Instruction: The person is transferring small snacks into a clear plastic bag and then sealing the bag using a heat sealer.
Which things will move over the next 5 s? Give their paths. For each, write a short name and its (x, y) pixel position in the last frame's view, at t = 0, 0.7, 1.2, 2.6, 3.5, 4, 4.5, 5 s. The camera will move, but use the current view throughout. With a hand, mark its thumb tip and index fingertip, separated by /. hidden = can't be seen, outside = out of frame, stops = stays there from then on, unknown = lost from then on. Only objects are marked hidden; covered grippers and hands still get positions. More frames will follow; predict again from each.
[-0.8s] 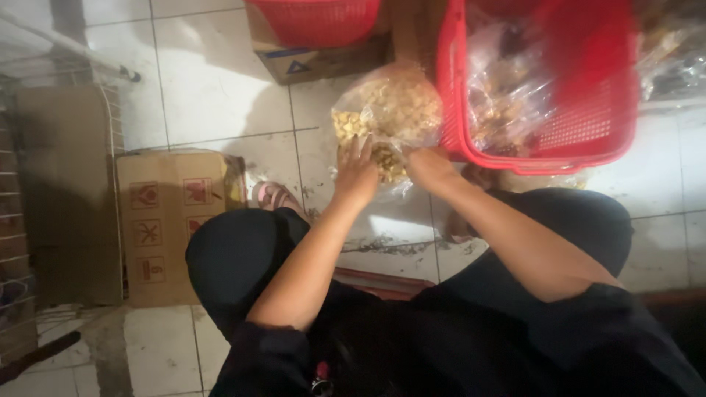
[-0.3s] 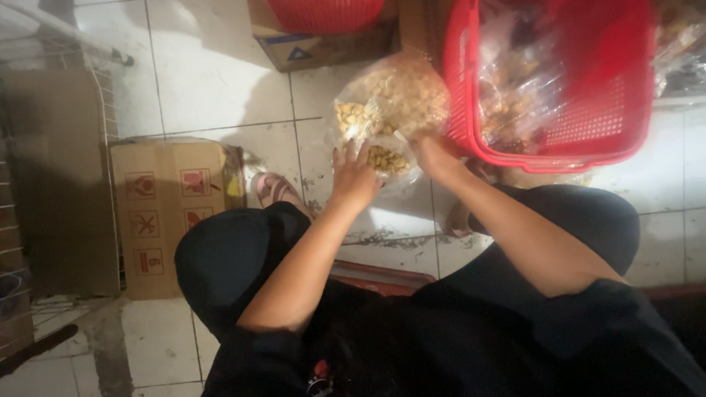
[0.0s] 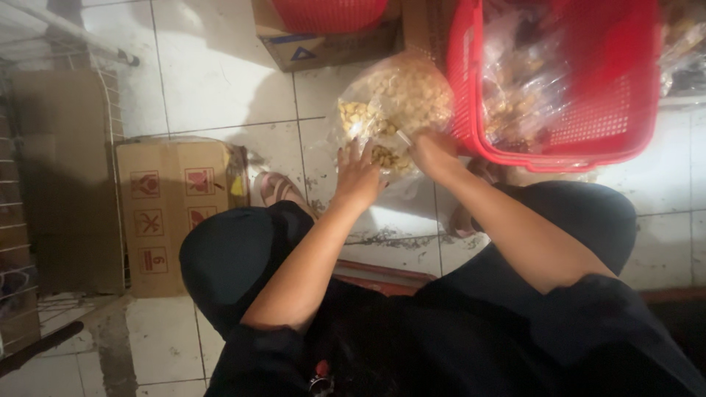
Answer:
small clear plastic bag: (404, 141) (398, 129) (395, 125) (394, 132) (415, 99) (414, 124) (397, 128) (394, 103)
left hand: (385, 184)/(376, 168) (396, 161)/(385, 130) (395, 155)/(386, 124) (378, 121)/(382, 121) (387, 101)/(411, 99) (402, 129)/(407, 123) (375, 108)/(384, 104) (339, 96)/(340, 84)
right hand: (412, 148)/(416, 144) (407, 130)/(406, 118) (406, 125)/(407, 117) (427, 94)/(428, 90) (431, 106)/(432, 105) (416, 130)/(413, 107) (411, 145)/(406, 140) (456, 87)/(453, 79)

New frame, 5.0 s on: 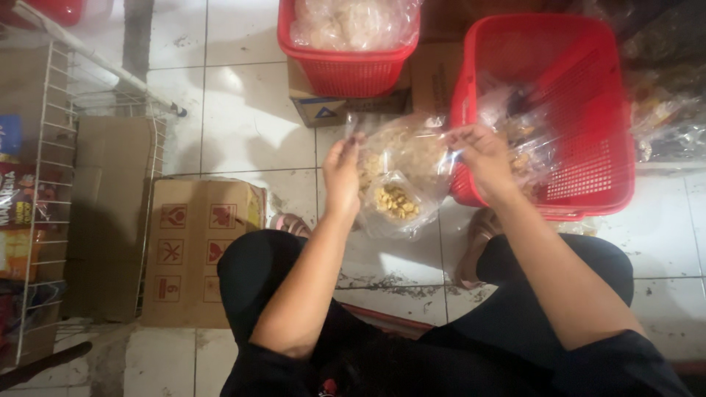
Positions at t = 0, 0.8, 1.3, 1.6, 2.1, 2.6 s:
small clear plastic bag: (402, 152) (406, 177) (409, 180) (422, 195) (408, 207) (421, 208)
left hand: (356, 144)/(357, 135) (411, 170)/(405, 168) (402, 161)/(413, 161) (410, 172)/(420, 166) (410, 163)/(419, 165) (407, 170)/(418, 170)
right hand: (453, 142)/(451, 136) (417, 176)/(415, 172) (409, 174)/(408, 166) (413, 148)/(412, 140) (392, 202)/(386, 194) (406, 169)/(408, 153)

